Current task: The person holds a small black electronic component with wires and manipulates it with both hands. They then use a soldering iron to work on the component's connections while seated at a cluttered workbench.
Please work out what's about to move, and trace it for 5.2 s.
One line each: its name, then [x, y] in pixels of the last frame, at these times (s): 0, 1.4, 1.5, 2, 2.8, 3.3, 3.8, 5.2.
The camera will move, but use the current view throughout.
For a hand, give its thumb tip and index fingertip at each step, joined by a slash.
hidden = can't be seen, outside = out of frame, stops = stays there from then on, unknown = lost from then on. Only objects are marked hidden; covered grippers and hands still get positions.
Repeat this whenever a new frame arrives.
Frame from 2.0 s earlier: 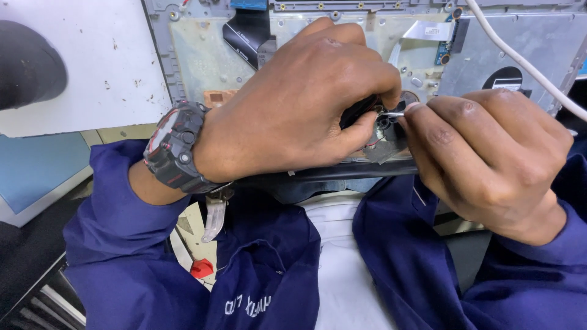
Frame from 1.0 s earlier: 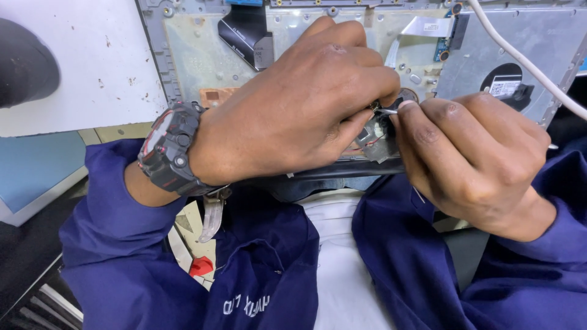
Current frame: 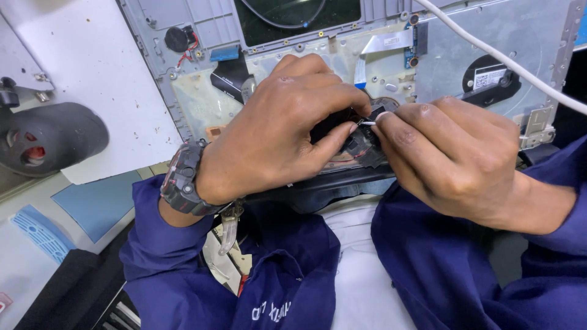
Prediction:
small black speaker module with wires: [353, 124] [354, 138] [355, 140] [375, 124] [369, 142] [373, 133] [370, 139] [356, 126]
metal tweezers: [371, 123] [455, 20] [456, 16] [515, 27] stops
left hand: [350, 125]/[365, 114] [343, 109]/[363, 64] [349, 115]/[363, 79] [355, 118]/[376, 65] [355, 124]/[369, 106] [347, 123]/[373, 79] [344, 128]/[361, 95] [337, 143]/[316, 120]
right hand: [380, 124]/[383, 119] [471, 19]/[476, 12] [476, 17]/[475, 4] [404, 121]/[399, 81] [391, 143]/[382, 117] [399, 121]/[395, 100] [395, 132]/[391, 111] [375, 120]/[394, 101]

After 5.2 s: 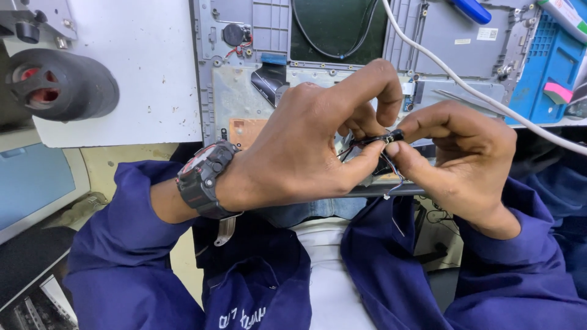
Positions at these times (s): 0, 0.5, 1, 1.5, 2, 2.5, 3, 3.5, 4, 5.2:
small black speaker module with wires: [383, 140] [384, 143] [384, 144] [397, 148] [411, 152] [439, 145] [436, 200] [427, 242] [429, 237] [425, 242]
left hand: [379, 146]/[383, 120] [375, 150]/[378, 124] [375, 155]/[375, 135] [390, 139]/[397, 114] [403, 126]/[392, 113] [437, 155]/[449, 62] [400, 209]/[409, 167] [397, 259]/[440, 247] [400, 251]/[439, 226] [381, 247]/[420, 202]
right hand: [386, 142]/[403, 131] [388, 144]/[404, 136] [390, 143]/[402, 136] [395, 141]/[403, 123] [413, 143]/[410, 103] [500, 147]/[461, 125] [414, 216]/[422, 211] [444, 228]/[473, 213] [435, 227]/[469, 214] [419, 267]/[465, 235]

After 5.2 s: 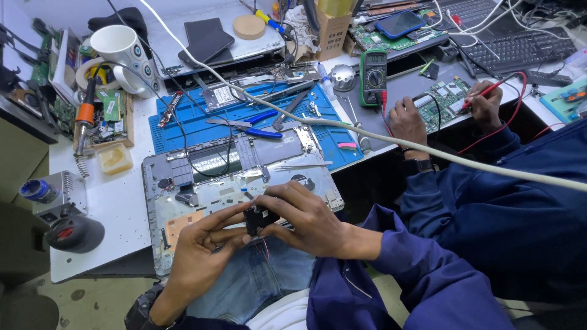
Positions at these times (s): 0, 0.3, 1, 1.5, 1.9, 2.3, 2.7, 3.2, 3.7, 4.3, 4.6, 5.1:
small black speaker module with wires: [260, 219] [258, 221] [257, 219] [251, 218] [245, 225] [252, 227] [258, 222] [263, 219] [259, 214] [258, 219] [254, 219] [250, 228]
left hand: [249, 240]/[249, 202] [248, 238]/[248, 203] [256, 240]/[248, 202] [241, 231]/[241, 211] [244, 231]/[244, 217] [245, 238]/[249, 220] [244, 232]/[243, 214] [252, 235]/[257, 212] [255, 223]/[252, 205] [249, 227]/[252, 213] [248, 226]/[242, 208] [249, 233]/[241, 212]
right hand: [260, 232]/[257, 198] [260, 232]/[254, 203] [259, 231]/[255, 205] [250, 231]/[250, 203] [253, 234]/[252, 213] [264, 229]/[255, 219] [259, 234]/[249, 211] [256, 231]/[248, 213] [258, 226]/[250, 211] [257, 227]/[245, 215] [260, 225]/[250, 216] [264, 223]/[254, 214]

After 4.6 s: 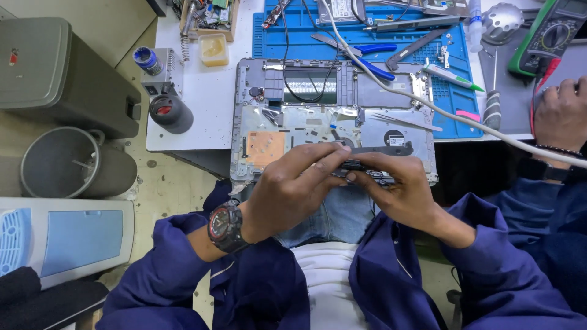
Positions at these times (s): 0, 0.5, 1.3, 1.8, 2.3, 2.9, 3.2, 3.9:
small black speaker module with wires: [350, 165] [341, 172] [344, 178] [346, 168] [351, 166] [351, 167] [349, 172] [348, 172]
left hand: [344, 170]/[347, 148] [341, 177]/[344, 153] [339, 180]/[343, 171] [343, 173]/[349, 152] [337, 170]/[346, 154] [333, 167]/[337, 162] [335, 169]/[340, 165] [335, 169]/[342, 162]
right hand: [350, 173]/[343, 159] [354, 172]/[348, 159] [346, 184]/[341, 169] [353, 170]/[349, 161] [348, 171]/[345, 155] [349, 172]/[344, 159] [340, 177]/[336, 165] [349, 175]/[342, 170]

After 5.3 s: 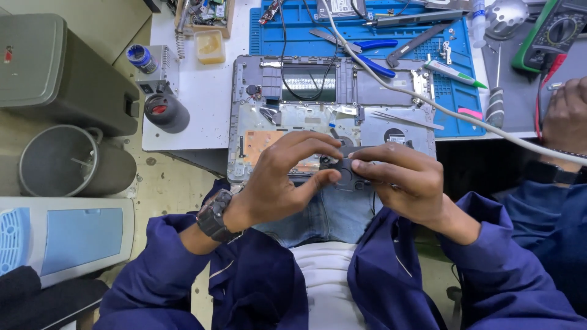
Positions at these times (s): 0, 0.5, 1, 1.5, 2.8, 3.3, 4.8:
small black speaker module with wires: [343, 171] [343, 164] [346, 172] [352, 151] [344, 185] stops
left hand: [342, 174]/[343, 156] [334, 166]/[330, 161] [337, 166]/[332, 166] [481, 328]/[491, 321] [355, 192]/[351, 188] [351, 191]/[343, 182] [327, 187]/[330, 188]
right hand: [365, 168]/[349, 168] [360, 177]/[341, 146] [345, 173]/[342, 163] [367, 148]/[370, 140] [357, 183]/[360, 178] [361, 184]/[355, 173] [359, 198]/[365, 162]

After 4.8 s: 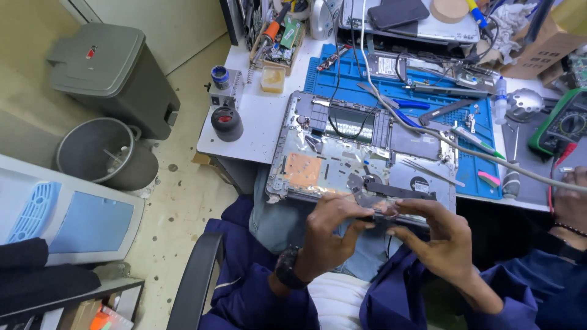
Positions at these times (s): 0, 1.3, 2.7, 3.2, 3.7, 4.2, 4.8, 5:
small black speaker module with wires: [381, 218] [378, 210] [386, 219] [385, 221] [382, 220] [332, 180] [406, 224] [404, 219]
left hand: [367, 216]/[370, 217] [381, 214]/[376, 201] [382, 220]/[383, 211] [381, 219]/[382, 214] [383, 219]/[385, 213] [330, 184]/[320, 173] [408, 225]/[405, 215] [399, 215]/[402, 211]
right hand: [391, 234]/[401, 202] [386, 213]/[380, 204] [387, 218]/[383, 214] [394, 223]/[384, 216] [389, 224]/[378, 216] [402, 210]/[404, 188] [410, 232]/[413, 225] [406, 228]/[411, 222]

